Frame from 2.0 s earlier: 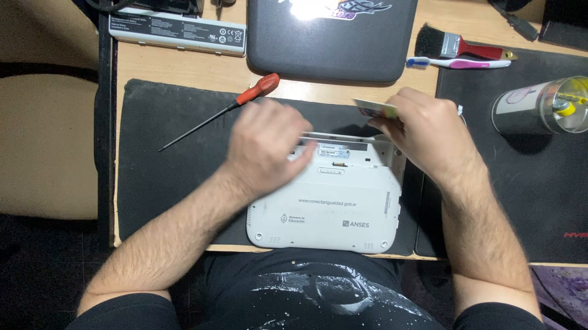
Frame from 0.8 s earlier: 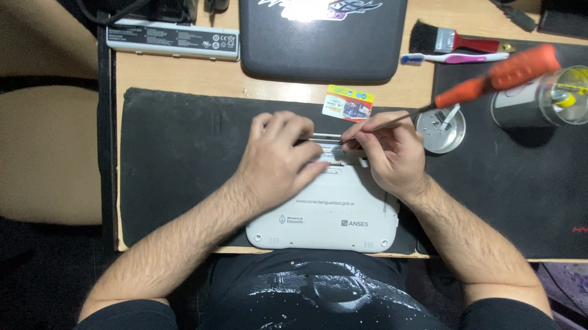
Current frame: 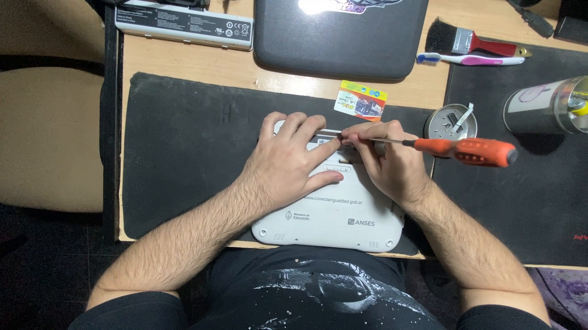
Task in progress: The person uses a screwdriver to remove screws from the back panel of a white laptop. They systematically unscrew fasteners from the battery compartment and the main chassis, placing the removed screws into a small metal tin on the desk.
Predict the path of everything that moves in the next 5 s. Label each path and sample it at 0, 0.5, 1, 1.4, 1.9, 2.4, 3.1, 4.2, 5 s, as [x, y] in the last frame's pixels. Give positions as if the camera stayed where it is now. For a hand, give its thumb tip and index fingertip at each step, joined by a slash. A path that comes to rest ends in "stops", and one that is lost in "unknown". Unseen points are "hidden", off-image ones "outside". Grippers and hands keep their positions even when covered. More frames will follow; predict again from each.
orange-handled screwdriver: [439, 148] [438, 149] [393, 120] [400, 128] [401, 132] [382, 138] [401, 133] [438, 145] [430, 153]
left hand: [343, 176]/[334, 143] [344, 176]/[333, 144] [365, 132]/[397, 112] [392, 141]/[381, 130] [374, 139]/[378, 134] [377, 126]/[349, 133] [365, 136]/[347, 132] [327, 125]/[312, 126] [327, 126]/[311, 126]
right hand: [352, 135]/[361, 131] [350, 134]/[359, 130] [352, 131]/[352, 114] [419, 160]/[463, 86] [444, 167]/[449, 131] [389, 138]/[402, 124] [372, 156]/[396, 100] [353, 133]/[350, 133] [352, 137]/[347, 134]

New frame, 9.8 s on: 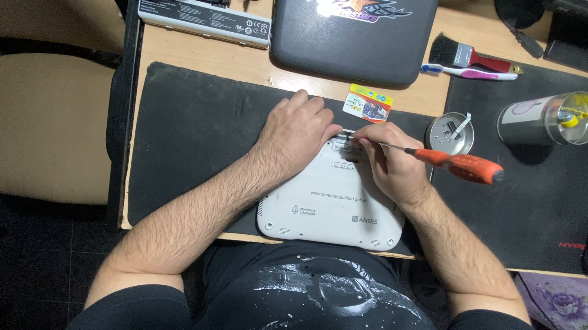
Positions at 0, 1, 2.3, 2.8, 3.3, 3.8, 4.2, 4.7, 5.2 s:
orange-handled screwdriver: [435, 158] [443, 154] [444, 153] [451, 192] stops
left hand: [338, 125]/[323, 125] [343, 127]/[325, 128] [341, 126]/[326, 128] [344, 162]/[338, 140] stops
right hand: [361, 136]/[357, 134] [361, 135]/[376, 133] [363, 134]/[376, 133] [366, 147]/[380, 149] stops

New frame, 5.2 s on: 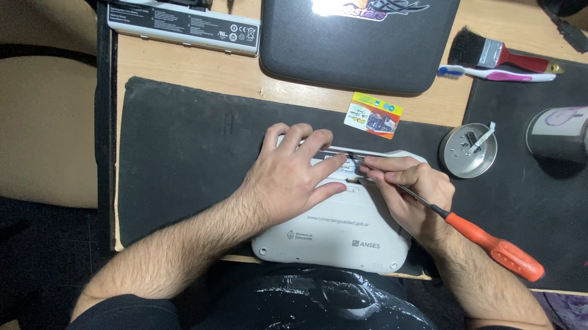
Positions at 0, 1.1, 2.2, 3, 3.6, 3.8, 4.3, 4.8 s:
orange-handled screwdriver: [464, 226] [466, 226] [465, 227] [465, 228] [460, 231] [471, 219] [511, 218] [507, 244]
left hand: [344, 185]/[340, 158] [344, 185]/[341, 157] [350, 199]/[343, 158] [353, 209]/[343, 160] [354, 207]/[341, 160] [353, 208]/[340, 161] [343, 182]/[336, 165] [346, 180]/[344, 176]
right hand: [369, 169]/[384, 174] [369, 169]/[386, 174] [370, 167]/[386, 174] [370, 168]/[387, 174] [366, 169]/[383, 178] [370, 165]/[388, 173] [382, 183]/[404, 186] [381, 201]/[403, 206]

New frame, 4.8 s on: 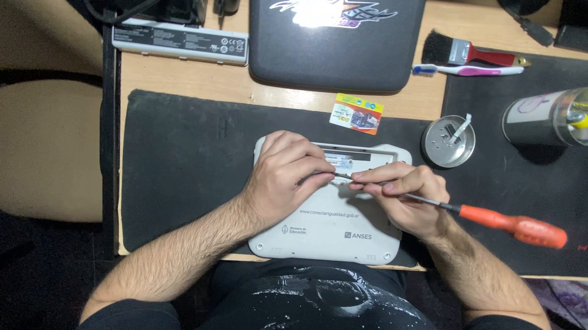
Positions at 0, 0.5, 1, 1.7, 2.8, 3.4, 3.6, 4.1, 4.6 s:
orange-handled screwdriver: [478, 215] [470, 274] [520, 217] [454, 162] [446, 170] [433, 164] [412, 157] [420, 157] [414, 148]
left hand: [332, 173]/[331, 169] [439, 162]/[435, 155] [299, 106]/[283, 122] [283, 130]/[285, 131] [429, 179]/[476, 158] [425, 182]/[430, 164] [436, 180]/[397, 149] [396, 163]/[395, 155] [393, 172]/[373, 153]
right hand: [363, 187]/[383, 190] [377, 228]/[392, 236] [407, 199]/[447, 160] [382, 158]/[367, 162] [379, 155]/[368, 154] [376, 158]/[366, 153] [374, 159]/[364, 152] [368, 159]/[365, 167] [366, 159]/[375, 157]

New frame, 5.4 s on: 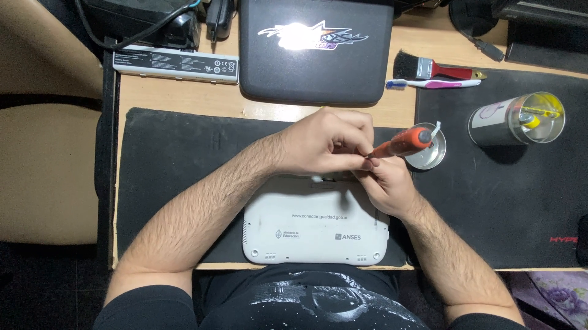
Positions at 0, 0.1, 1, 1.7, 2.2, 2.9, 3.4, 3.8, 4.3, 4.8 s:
orange-handled screwdriver: [393, 147] [393, 153] [545, 100] [389, 97] [303, 120] [293, 130] [281, 136] [283, 147] [286, 148] [282, 130]
left hand: [369, 161]/[373, 163] [371, 166]/[370, 164] [275, 130]/[262, 146] [258, 141]/[269, 142] [258, 148]/[269, 143] [275, 137]/[303, 112] [310, 153]/[283, 127] [265, 152]/[284, 155] [281, 157]/[274, 157] [272, 147]/[277, 151]
right hand: [361, 164]/[351, 168] [350, 169]/[345, 170] [458, 126]/[447, 138] [330, 157]/[329, 144] [279, 147]/[275, 148] [281, 153]/[282, 150] [276, 159]/[281, 162] [279, 166]/[277, 166] [267, 164]/[273, 160] [275, 154]/[270, 159]

